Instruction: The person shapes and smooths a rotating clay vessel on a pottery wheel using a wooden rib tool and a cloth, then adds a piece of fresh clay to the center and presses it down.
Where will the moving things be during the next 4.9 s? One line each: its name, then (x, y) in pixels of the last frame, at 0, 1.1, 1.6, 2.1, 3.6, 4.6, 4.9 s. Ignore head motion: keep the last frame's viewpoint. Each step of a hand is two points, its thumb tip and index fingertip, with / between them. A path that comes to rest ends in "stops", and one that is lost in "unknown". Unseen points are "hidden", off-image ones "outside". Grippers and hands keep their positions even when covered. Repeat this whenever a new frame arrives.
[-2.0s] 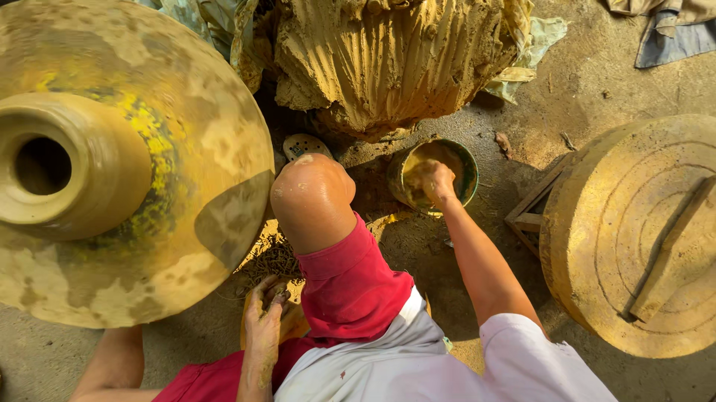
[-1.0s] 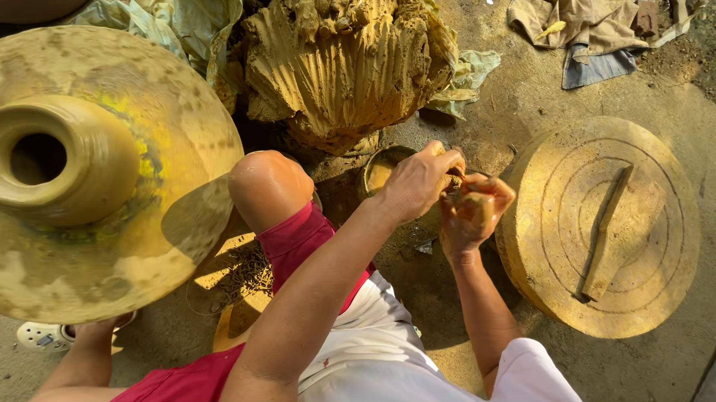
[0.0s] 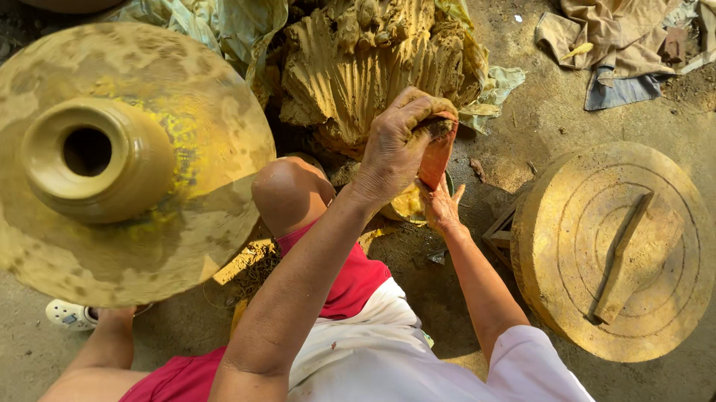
round pottery wheel: (121, 163) (104, 177) (113, 178) (88, 181) (118, 171) (125, 170) (166, 161)
wet red cloth: (436, 151) outside (25, 67) (67, 64) (63, 101) (67, 101) (73, 98)
left hand: (441, 129)/(453, 109) outside (140, 293)/(127, 307) (41, 267)/outside (74, 275)/(74, 299) (153, 274)/(165, 275) (273, 261)/(274, 265)
right hand: (423, 197)/(415, 181) outside outside outside (71, 115)/(61, 108) (74, 112)/(60, 105) (78, 111)/(69, 106)

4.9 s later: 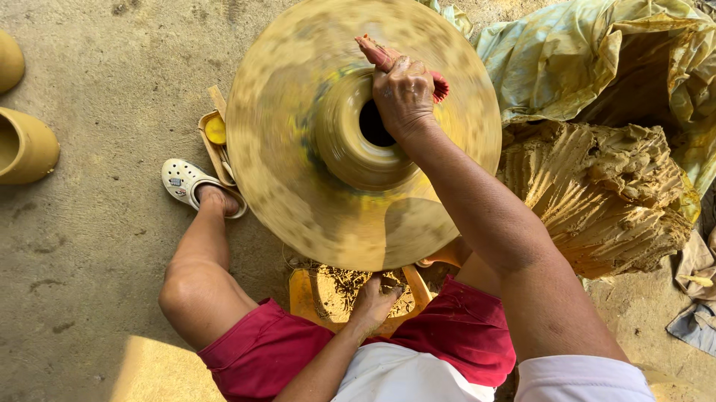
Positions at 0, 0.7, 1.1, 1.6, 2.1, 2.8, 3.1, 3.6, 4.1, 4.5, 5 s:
left hand: (401, 291)/(392, 289) (403, 296)/(396, 285) (406, 298)/(402, 281) (278, 157)/(263, 148) (323, 241)/(290, 245) (248, 193)/(213, 193) (309, 235)/(278, 225) (315, 248)/(284, 237) (300, 219)/(300, 214) (414, 294)/(412, 280) (409, 294)/(407, 278)

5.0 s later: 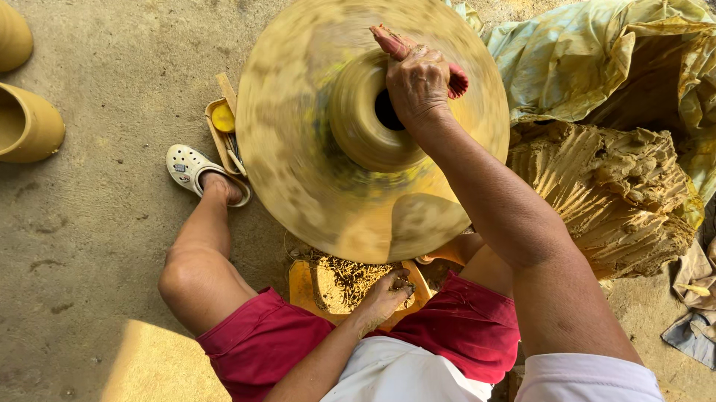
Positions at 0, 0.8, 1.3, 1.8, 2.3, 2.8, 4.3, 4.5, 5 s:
left hand: (411, 290)/(409, 273) (239, 113)/(223, 110) (413, 289)/(408, 273) (323, 174)/(328, 169) (407, 279)/(403, 269) (414, 295)/(410, 278) (236, 122)/(215, 109) (353, 234)/(347, 230) (423, 300)/(418, 279)
right hand: (411, 66)/(408, 56) (408, 69)/(410, 63) (410, 71)/(410, 65) (403, 66)/(407, 56) (408, 70)/(409, 64) (406, 74)/(393, 39) (410, 76)/(408, 58) (409, 80)/(411, 65) (405, 80)/(409, 64)

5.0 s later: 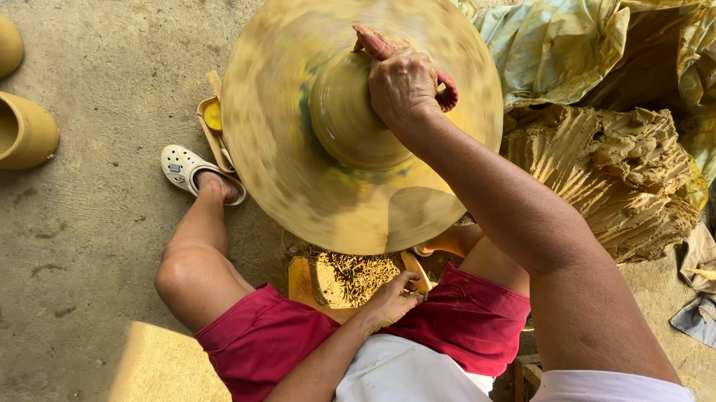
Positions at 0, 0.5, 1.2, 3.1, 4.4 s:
round pottery wheel: (361, 115) (361, 117) (363, 114) (332, 106) (332, 106)
wet red cloth: (404, 63) (410, 60) (413, 61) outside (552, 330)
left hand: (423, 297)/(417, 276) (423, 297)/(418, 277) (421, 298)/(415, 276) (387, 298)/(386, 277) (383, 303)/(382, 282)
right hand: (393, 75)/(396, 58) (390, 75)/(396, 57) (385, 71)/(394, 50) outside (525, 172)/(527, 142)

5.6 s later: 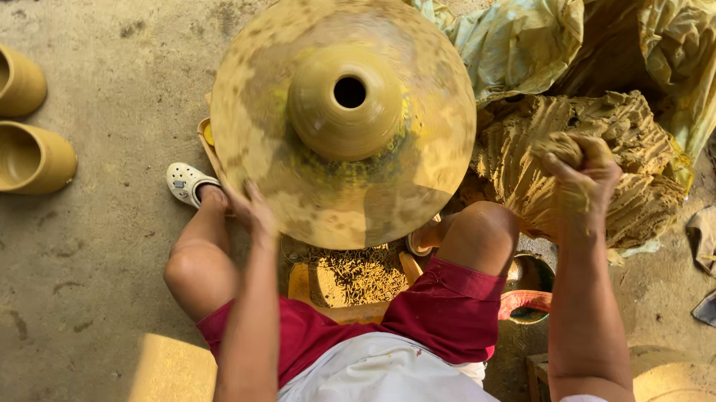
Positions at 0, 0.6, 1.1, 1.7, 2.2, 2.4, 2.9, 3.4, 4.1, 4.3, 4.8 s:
round pottery wheel: (343, 122) (346, 139) stops
small piece of fresh clay: (562, 151) (369, 215) (346, 207) (350, 211) (329, 204) (334, 211) (333, 227) (322, 222) (306, 215) (310, 217) (314, 224)
left hand: (253, 184)/(223, 173) (352, 229)/(324, 191) (348, 224)/(318, 189) (340, 224)/(316, 181) (322, 213)/(316, 195) (327, 218)/(309, 188) (334, 236)/(332, 220) (304, 222)/(300, 208) (286, 210)/(283, 201) (292, 210)/(291, 200) (315, 217)/(303, 199)
right hand: (546, 153)/(561, 136) (381, 212)/(376, 181) (358, 220)/(345, 200) (354, 202)/(345, 191) (343, 216)/(338, 191) (347, 211)/(341, 194) (352, 234)/(343, 221) (354, 232)/(344, 216) (352, 297)/(337, 286) (357, 294)/(354, 290) (352, 295)/(347, 289)

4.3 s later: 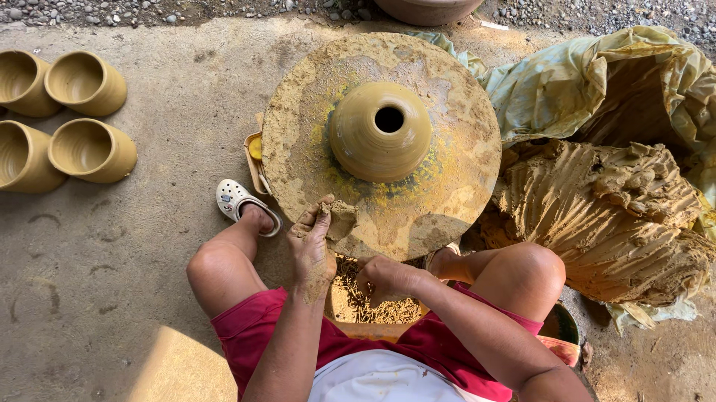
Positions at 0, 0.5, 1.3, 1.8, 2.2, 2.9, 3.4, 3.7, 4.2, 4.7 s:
small piece of fresh clay: (339, 219) (342, 225) (359, 217) (359, 213) (360, 219) (352, 216) (361, 224) (361, 225) (364, 208) (365, 210)
left hand: (324, 210)/(324, 202) (344, 218)/(335, 202) (352, 226)/(347, 204) (356, 224)/(342, 197) (356, 226)/(345, 200) (359, 223)/(328, 186) (355, 225)/(340, 193) (350, 221)/(350, 206) (363, 232)/(344, 195) (357, 231)/(346, 203)
right hand: (372, 303)/(369, 299) (368, 300)/(363, 295) (365, 228)/(371, 207) (371, 224)/(376, 203) (370, 223)/(367, 209) (371, 216)/(366, 205) (373, 215)/(368, 205) (371, 217)/(366, 205) (381, 207)/(379, 198) (383, 208)/(378, 196)

